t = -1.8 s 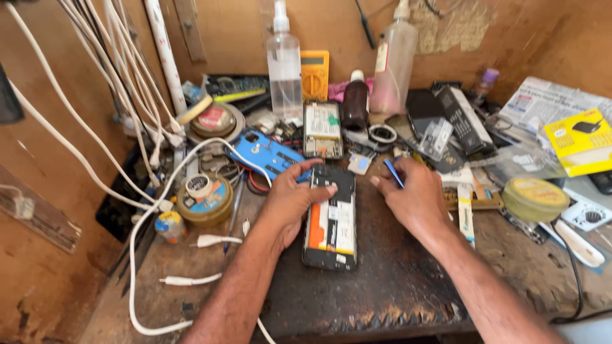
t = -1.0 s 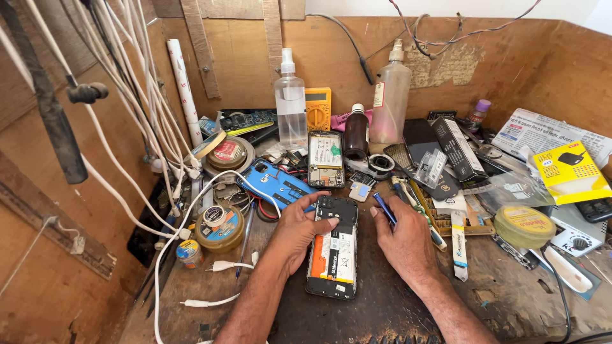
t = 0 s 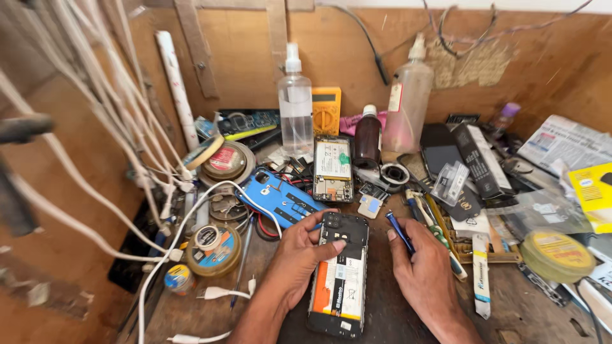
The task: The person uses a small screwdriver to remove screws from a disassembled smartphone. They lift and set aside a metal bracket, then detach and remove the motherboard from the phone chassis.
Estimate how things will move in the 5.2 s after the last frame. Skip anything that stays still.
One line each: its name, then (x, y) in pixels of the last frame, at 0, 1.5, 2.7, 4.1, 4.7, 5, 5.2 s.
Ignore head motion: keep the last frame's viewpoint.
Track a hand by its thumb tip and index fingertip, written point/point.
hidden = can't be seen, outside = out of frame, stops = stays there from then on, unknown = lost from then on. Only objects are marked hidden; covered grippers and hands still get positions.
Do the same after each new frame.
small blue screwdriver: (402, 235) (411, 211) (395, 207) (389, 206) (382, 202) stops
right hand: (392, 232)/(397, 225) (415, 206)/(420, 198) (393, 207)/(413, 181) (380, 213)/(400, 177) (379, 192)/(392, 167) (380, 196)/(393, 168) (389, 199)/(395, 166)

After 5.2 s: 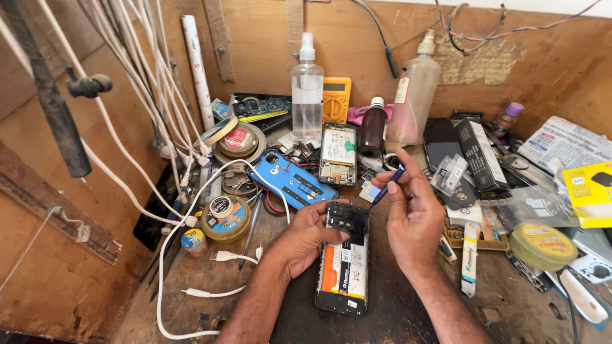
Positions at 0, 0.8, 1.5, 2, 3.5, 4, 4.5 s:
small blue screwdriver: (385, 188) (389, 189) (389, 186) (409, 191) (402, 246) stops
left hand: (345, 239)/(350, 203) (345, 237)/(350, 202) (345, 238)/(351, 204) (346, 237)/(351, 203) (333, 206)/(349, 201) (344, 217)/(350, 197) (352, 240)/(351, 197)
right hand: (390, 187)/(398, 156) (386, 182)/(399, 158) (386, 186)/(402, 152) (411, 194)/(428, 160) (388, 246)/(390, 233) stops

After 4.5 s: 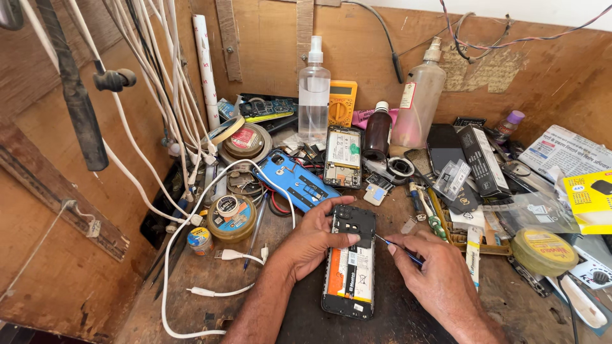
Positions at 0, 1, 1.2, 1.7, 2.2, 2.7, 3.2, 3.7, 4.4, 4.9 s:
opened black smartphone with orange and white battery: (350, 263) (351, 263) (352, 263) (351, 262) (352, 263) (353, 262) (353, 262) (356, 257) (362, 249) (362, 249)
small blue screwdriver: (404, 251) (399, 247) (404, 249) (397, 218) (391, 215) (391, 216) (399, 206) (389, 209) (388, 188) (379, 192)
black motherboard cover bracket: (355, 225) (356, 224) (356, 225) (356, 224) (357, 227) (357, 226) (357, 225) (355, 221) (362, 214) (358, 214)
left hand: (355, 242)/(354, 199) (360, 245)/(357, 205) (359, 245)/(358, 205) (360, 243)/(357, 204) (322, 189)/(354, 201) (350, 241)/(354, 201) (349, 244)/(354, 204) (348, 238)/(352, 204) (359, 229)/(367, 198) (359, 226)/(363, 198)
right hand: (391, 250)/(391, 237) (385, 251)/(394, 256) (389, 261)/(398, 263) (383, 224)/(384, 228) (375, 219)/(378, 229) (375, 220)/(379, 229) (397, 219)/(399, 196) (380, 215)/(380, 185) (383, 193)/(410, 162) (371, 196)/(397, 165)

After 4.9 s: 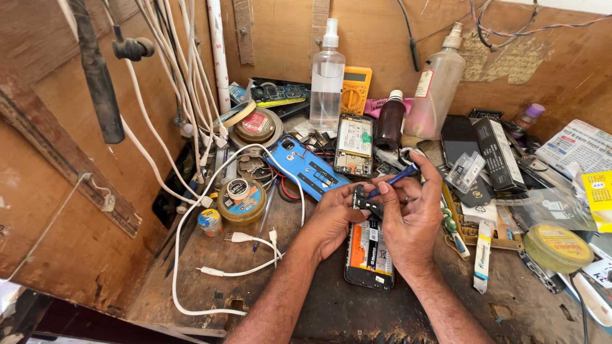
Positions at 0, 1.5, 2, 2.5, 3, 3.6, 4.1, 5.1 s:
small blue screwdriver: (390, 182) (378, 183) (380, 175) (380, 175) (380, 177) (377, 172) (378, 175) (380, 162)
black motherboard cover bracket: (367, 204) (363, 204) (365, 200) (367, 203) (370, 203) (360, 202) (363, 201) (358, 189)
left hand: (367, 216)/(372, 188) (368, 219)/(376, 186) (368, 218)/(372, 188) (369, 216)/(373, 188) (369, 217)/(373, 188) (365, 217)/(370, 186) (365, 216)/(370, 187) (363, 204)/(367, 176)
right hand: (382, 185)/(410, 154) (365, 193)/(385, 158) (370, 183)/(384, 150) (375, 182)/(386, 152) (376, 170)/(386, 146) (360, 180)/(376, 146) (376, 172)/(380, 145) (364, 169)/(383, 138)

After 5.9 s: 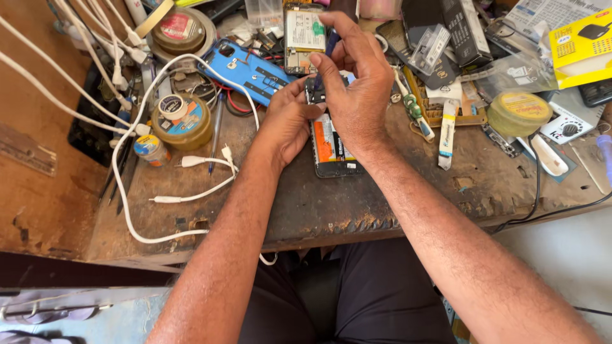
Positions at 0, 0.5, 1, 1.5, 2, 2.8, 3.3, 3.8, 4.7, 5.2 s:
small blue screwdriver: (329, 50) (331, 52) (369, 46) (377, 59) (362, 83) (376, 99) (377, 100) (379, 94) (421, 94) (409, 93)
black motherboard cover bracket: (316, 92) (316, 90) (327, 92) (328, 95) (327, 97) (331, 102) (333, 102) (335, 97) (378, 101) (374, 104)
left hand: (322, 110)/(323, 77) (324, 114)/(323, 78) (324, 113)/(322, 82) (324, 115)/(323, 83) (325, 113)/(322, 82) (290, 72)/(322, 80) (301, 84)/(323, 82) (308, 89)/(327, 82) (325, 110)/(324, 81) (319, 98)/(326, 84)
right hand: (314, 56)/(325, 12) (325, 63)/outside (372, 42)/outside (366, 63)/(370, 46) (342, 91)/(347, 83) (348, 91)/(350, 91) (349, 89)/(353, 92) (351, 84)/(358, 86) (393, 89)/(397, 90) (386, 92)/(393, 96)

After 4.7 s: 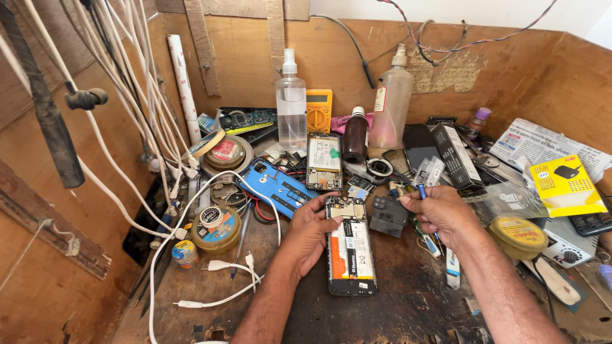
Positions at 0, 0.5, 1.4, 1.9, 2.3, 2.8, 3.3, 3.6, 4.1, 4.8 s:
opened black smartphone with orange and white battery: (349, 246) (350, 246) (352, 247) (350, 244) (349, 241) (348, 240) (347, 229) (347, 227) (345, 226) (344, 179)
small blue screwdriver: (428, 208) (416, 206) (417, 207) (414, 204) (403, 201) (391, 204) (383, 206) (383, 202) (383, 197) (395, 193)
black motherboard cover bracket: (388, 216) (385, 218) (383, 221) (373, 220) stops
left hand: (340, 220)/(340, 194) (335, 209)/(342, 197) (329, 208)/(340, 196) (327, 205)/(338, 191) (325, 203)/(335, 188) (324, 201)/(335, 191) (323, 196)/(330, 179) (326, 192)/(335, 185) (338, 212)/(336, 186) (342, 181)/(338, 141)
right hand: (402, 202)/(406, 202) (396, 204)/(402, 207) (397, 213)/(403, 214) (395, 199)/(397, 199) (387, 190)/(379, 191) (377, 200)/(375, 204) (361, 206)/(365, 203) (360, 205)/(361, 197) (364, 200)/(364, 194) (373, 187)/(372, 187)

